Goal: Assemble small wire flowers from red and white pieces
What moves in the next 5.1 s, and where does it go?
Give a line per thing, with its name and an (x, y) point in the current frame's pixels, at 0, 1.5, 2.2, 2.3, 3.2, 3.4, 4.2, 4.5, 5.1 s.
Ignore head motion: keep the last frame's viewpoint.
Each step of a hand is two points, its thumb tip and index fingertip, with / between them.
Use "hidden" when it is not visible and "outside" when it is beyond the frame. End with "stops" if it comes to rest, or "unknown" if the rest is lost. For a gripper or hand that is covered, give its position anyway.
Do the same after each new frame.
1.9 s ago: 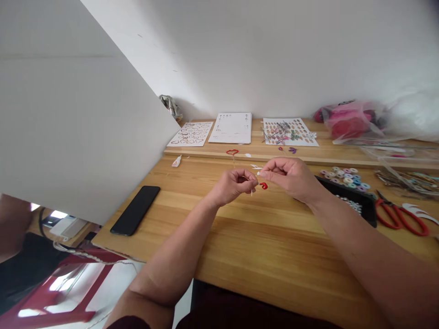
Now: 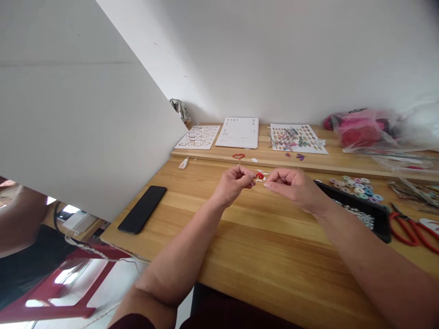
red and white wire flower: (259, 177) (263, 185) (268, 184) (267, 183) (269, 189) (271, 191) (271, 192) (272, 192) (272, 188)
left hand: (259, 174)/(251, 178) (267, 184)/(258, 186) (266, 182)/(260, 185) (264, 180)/(259, 184) (270, 187)/(262, 189) (271, 188)/(264, 191) (272, 189)/(265, 191) (272, 189)/(264, 191) (269, 186)/(264, 189)

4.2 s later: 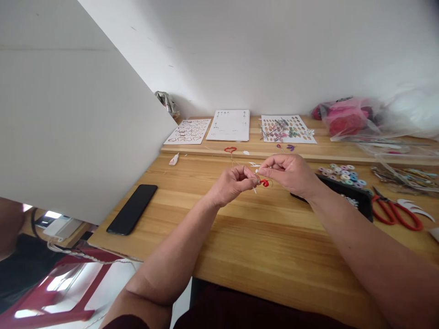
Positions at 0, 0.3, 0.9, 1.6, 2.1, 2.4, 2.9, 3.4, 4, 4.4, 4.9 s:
red and white wire flower: (263, 184) (263, 183) (263, 180) (250, 168) (263, 185) (256, 170) (258, 173) (293, 183) (299, 171) (302, 157) (303, 168)
left hand: (263, 180)/(256, 183) (263, 180)/(256, 183) (260, 177)/(256, 180) (249, 166)/(243, 170) (262, 182)/(257, 183) (252, 168)/(249, 173) (256, 171)/(249, 175) (291, 180)/(281, 182) (302, 167)/(290, 171) (301, 150)/(290, 159) (299, 163)/(290, 168)
right hand: (258, 171)/(261, 175) (257, 170)/(260, 174) (257, 171)/(261, 175) (248, 179)/(256, 184) (258, 171)/(262, 175) (254, 174)/(260, 177) (256, 184)/(262, 190) (287, 171)/(289, 176) (301, 164)/(308, 174) (299, 159)/(302, 165) (298, 151)/(305, 160)

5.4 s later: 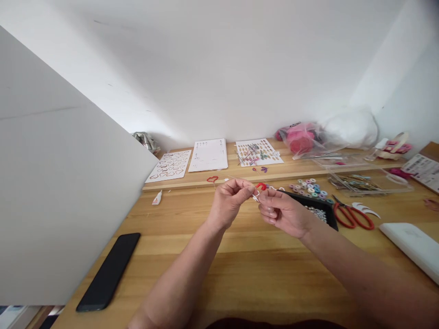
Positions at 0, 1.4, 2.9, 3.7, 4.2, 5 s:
red and white wire flower: (259, 188) (265, 198) (266, 203) (255, 190) (261, 194) (261, 195)
left hand: (257, 187)/(252, 191) (267, 197)/(261, 198) (264, 199)/(259, 202) (253, 187)/(248, 191) (257, 191)/(253, 195) (256, 191)/(252, 195)
right hand: (259, 199)/(264, 203) (268, 185)/(266, 190) (263, 189)/(264, 194) (260, 202)/(268, 208) (260, 189)/(264, 193) (256, 184)/(261, 188)

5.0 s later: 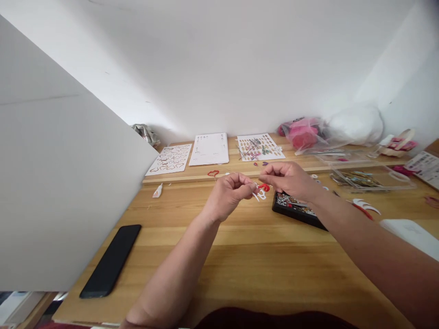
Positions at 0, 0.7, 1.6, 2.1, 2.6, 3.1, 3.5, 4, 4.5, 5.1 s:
red and white wire flower: (263, 189) (261, 186) (258, 181) (259, 180) (265, 193) (262, 187) (258, 183) (267, 195) stops
left hand: (258, 185)/(254, 189) (256, 181)/(253, 185) (255, 178)/(250, 182) (256, 178)/(250, 182) (266, 191)/(258, 193) (258, 183)/(254, 187) (257, 180)/(250, 183) (264, 191)/(259, 193) (267, 192)/(260, 193) (268, 192)/(261, 194)
right hand: (258, 178)/(263, 182) (262, 191)/(267, 192) (262, 194)/(256, 183) (260, 197)/(262, 202) (269, 190)/(269, 195) (262, 189)/(265, 190) (259, 199)/(266, 205) (264, 179)/(269, 184) (262, 178)/(265, 181) (262, 177)/(263, 182)

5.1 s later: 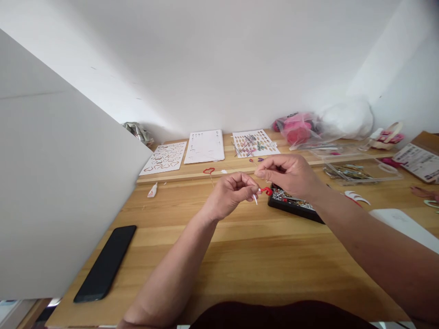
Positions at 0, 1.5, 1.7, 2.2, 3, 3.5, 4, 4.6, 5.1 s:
red and white wire flower: (263, 192) (253, 181) (259, 190) (256, 179) (259, 181) (256, 180) (260, 184) (240, 193) (240, 194)
left hand: (262, 188)/(255, 189) (250, 179)/(246, 181) (257, 188)/(254, 190) (251, 177)/(247, 180) (254, 179)/(250, 182) (253, 177)/(247, 181) (258, 181)/(251, 185) (239, 191)/(235, 197) (239, 192)/(234, 199)
right hand: (256, 173)/(258, 177) (252, 193)/(259, 200) (256, 183)/(261, 189) (254, 194)/(260, 197) (256, 186)/(259, 188) (256, 193)/(255, 186) (262, 185)/(264, 174) (245, 205)/(250, 211) (246, 209)/(250, 216)

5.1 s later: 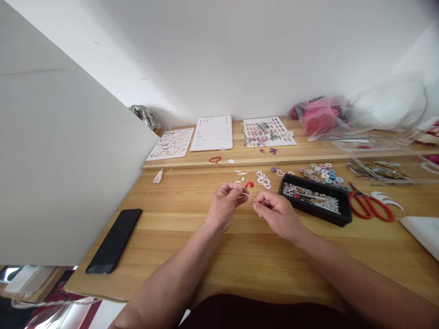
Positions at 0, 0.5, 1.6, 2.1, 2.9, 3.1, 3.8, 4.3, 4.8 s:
red and white wire flower: (248, 186) (251, 188) (259, 195) (259, 196) (261, 195) (262, 196) (265, 195) (264, 194) (259, 195)
left hand: (246, 185)/(240, 192) (248, 186)/(243, 192) (256, 193)/(252, 198) (254, 193)/(251, 197) (249, 189)/(251, 195) (249, 189)/(252, 194) (253, 192)/(253, 198) (253, 192)/(253, 196) (250, 190)/(249, 195)
right hand: (253, 204)/(257, 211) (252, 203)/(257, 209) (254, 197)/(259, 203) (256, 197)/(262, 201) (256, 195)/(263, 200) (256, 196)/(261, 199) (259, 195)/(266, 199) (258, 194)/(267, 199) (255, 195)/(257, 194)

